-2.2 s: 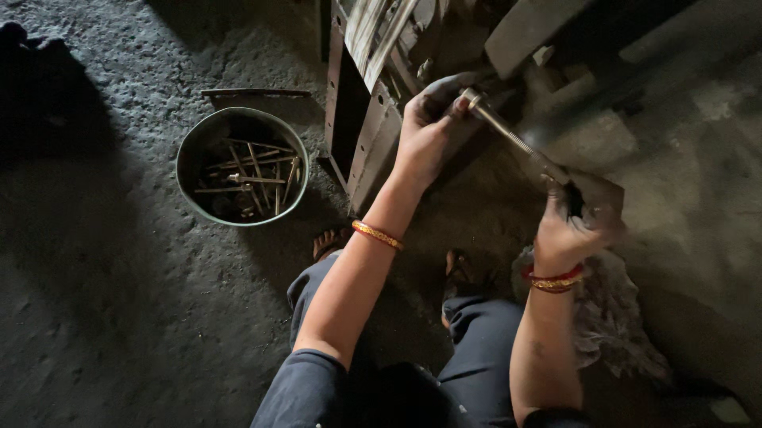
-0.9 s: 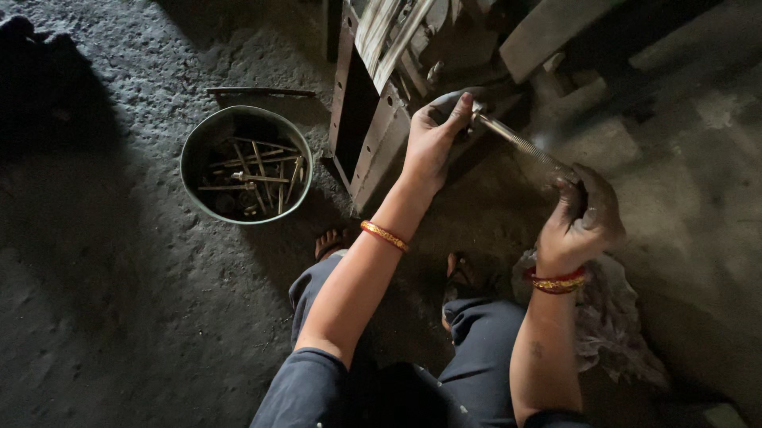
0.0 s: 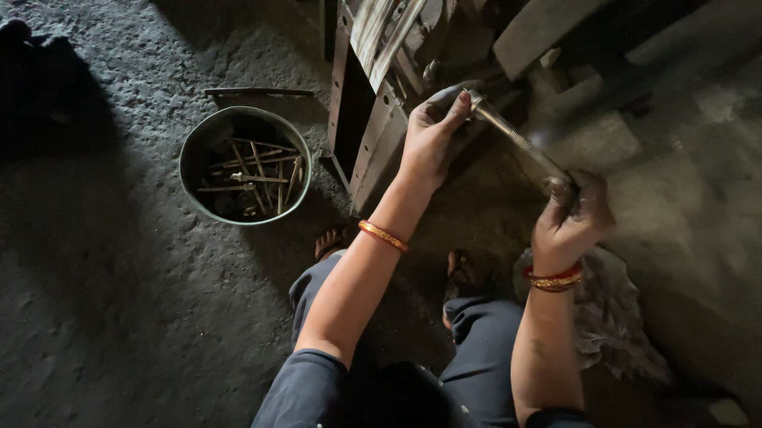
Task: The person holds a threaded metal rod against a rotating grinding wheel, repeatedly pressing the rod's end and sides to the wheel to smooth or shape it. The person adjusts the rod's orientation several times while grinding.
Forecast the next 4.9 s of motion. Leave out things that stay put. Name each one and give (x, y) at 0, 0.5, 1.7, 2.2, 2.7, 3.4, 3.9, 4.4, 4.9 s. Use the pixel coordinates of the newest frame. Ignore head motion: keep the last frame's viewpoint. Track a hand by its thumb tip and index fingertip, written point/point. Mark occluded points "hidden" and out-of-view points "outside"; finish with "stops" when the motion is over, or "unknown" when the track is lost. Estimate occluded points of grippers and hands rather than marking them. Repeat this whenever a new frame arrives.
threaded metal rod: (522, 143) (537, 151) (538, 148) (520, 133) (539, 148) (531, 144) (528, 150) (528, 144) (528, 141)
left hand: (464, 95)/(474, 95) (484, 105)/(496, 97) (489, 108)/(502, 94) (469, 92)/(482, 81) (488, 109)/(501, 99) (474, 104)/(472, 84) (470, 106)/(483, 105) (465, 89)/(493, 97) (464, 89)/(491, 93)
right hand: (556, 178)/(564, 175) (578, 182)/(576, 184) (581, 184)/(577, 188) (561, 170)/(563, 172) (586, 182)/(584, 179) (574, 170)/(571, 171) (554, 183)/(576, 172) (568, 177)/(571, 170) (558, 175)/(578, 171)

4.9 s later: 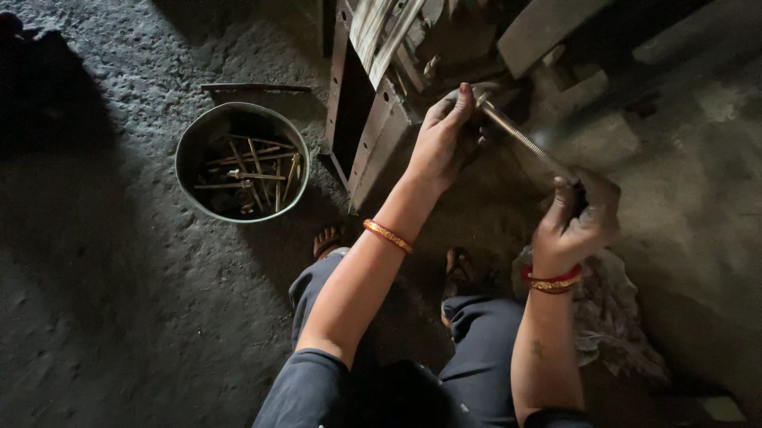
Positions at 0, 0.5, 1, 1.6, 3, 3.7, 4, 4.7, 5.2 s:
threaded metal rod: (527, 141) (528, 141) (530, 139) (537, 143) (536, 166) (503, 215) (512, 193) (523, 174) (537, 188)
left hand: (463, 89)/(490, 92) (466, 91)/(492, 93) (473, 88)/(495, 92) (492, 105)/(501, 102) (470, 120)/(482, 130) (479, 235)/(496, 229) (483, 224)/(485, 223) (518, 180)/(535, 185) (537, 191)/(552, 197)
right hand: (558, 176)/(577, 171) (555, 172)/(571, 174) (557, 175)/(574, 174) (576, 178)/(583, 177) (577, 189)/(590, 181) (475, 235)/(479, 215) (499, 205)/(497, 206) (532, 186)/(544, 188) (544, 201)/(558, 207)

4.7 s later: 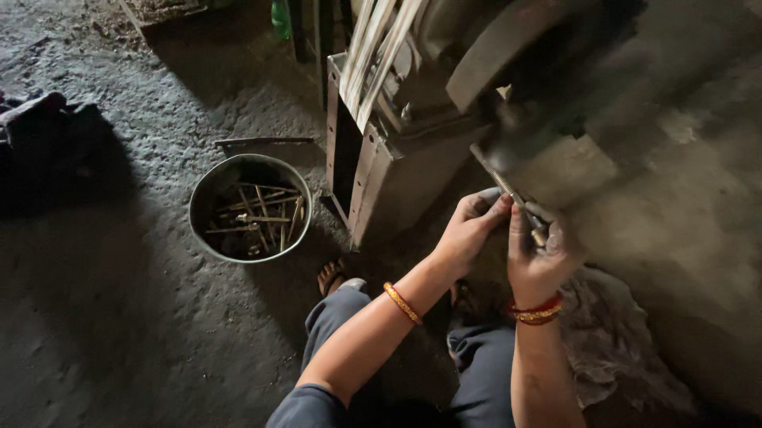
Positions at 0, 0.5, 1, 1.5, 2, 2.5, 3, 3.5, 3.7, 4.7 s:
threaded metal rod: (510, 194) (524, 207) (519, 200) (519, 205) (516, 199) stops
left hand: (506, 199)/(523, 204) (525, 210)/(542, 215) (516, 203)/(538, 199) (517, 206)/(536, 199) (516, 199)/(535, 197) (515, 201)/(534, 194) (515, 208)/(535, 197) (516, 206)/(536, 210) (517, 207)/(536, 213) (517, 210)/(531, 218)
right hand: (517, 206)/(530, 207) (529, 220)/(543, 225) (529, 217)/(531, 216) (529, 219)/(531, 218) (523, 219)/(524, 214) (514, 218)/(531, 220) (520, 228)/(526, 222) (523, 223)/(519, 225) stops

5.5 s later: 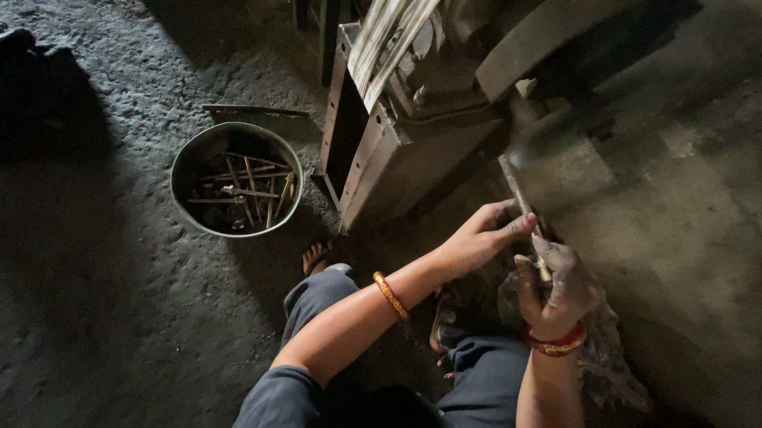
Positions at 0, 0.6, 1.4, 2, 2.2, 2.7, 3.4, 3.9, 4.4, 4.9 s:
threaded metal rod: (527, 216) (549, 234) (549, 230) (549, 227) (533, 220) (520, 221) (514, 219) (508, 203) (518, 213) (514, 205)
left hand: (530, 220)/(542, 225) (552, 244)/(562, 244) unknown
right hand: (519, 253)/(538, 239) (544, 278)/(562, 266) (637, 350)/(652, 356) (559, 274)/(575, 264) (545, 266)/(558, 255) (527, 265)/(542, 252) (522, 267)/(536, 258) (512, 247)/(533, 233) (527, 267)/(540, 249) (526, 255)/(532, 244)

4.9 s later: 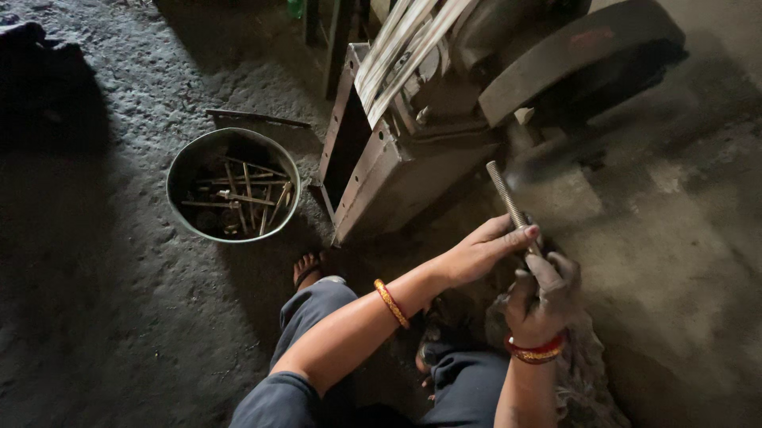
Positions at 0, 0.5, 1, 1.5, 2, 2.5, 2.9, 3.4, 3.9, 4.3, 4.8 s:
left hand: (529, 231)/(538, 242) (534, 239)/(544, 248) (536, 241)/(548, 253) (532, 225)/(542, 236) (534, 221)/(542, 230) (538, 229)/(545, 240) (537, 219)/(547, 230) (544, 240)/(554, 248) (539, 233)/(548, 233) (539, 247)/(548, 249) (531, 222)/(546, 225)
right hand: (528, 265)/(534, 255) (527, 271)/(537, 259) (531, 275)/(538, 261) (529, 259)/(539, 246) (532, 254)/(544, 242) (532, 261)/(541, 249) (534, 249)/(539, 239) (537, 271)/(537, 263) (524, 259)/(524, 255) (521, 274)/(523, 271) (519, 246)/(520, 240)

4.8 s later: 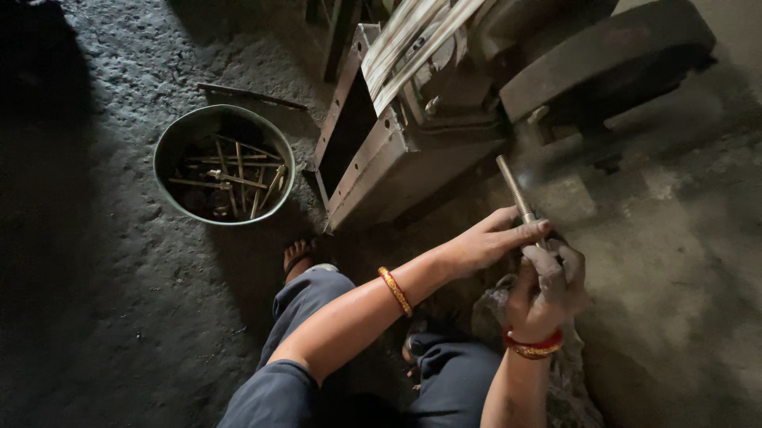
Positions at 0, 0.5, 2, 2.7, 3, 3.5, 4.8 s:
threaded metal rod: (526, 213) (530, 225) (522, 219) (521, 202) (532, 222) (526, 208) (530, 228)
left hand: (541, 227)/(552, 231) (542, 243)/(551, 248) (540, 235)/(546, 238) (535, 215)/(543, 220) (544, 235)/(547, 243) (539, 226)/(543, 227) (540, 246)/(545, 252)
right hand: (530, 250)/(532, 245) (535, 266)/(532, 263) (528, 269)/(541, 254) (529, 248)/(545, 231) (533, 258)/(551, 249) (536, 255)/(547, 243) (537, 273)/(548, 264)

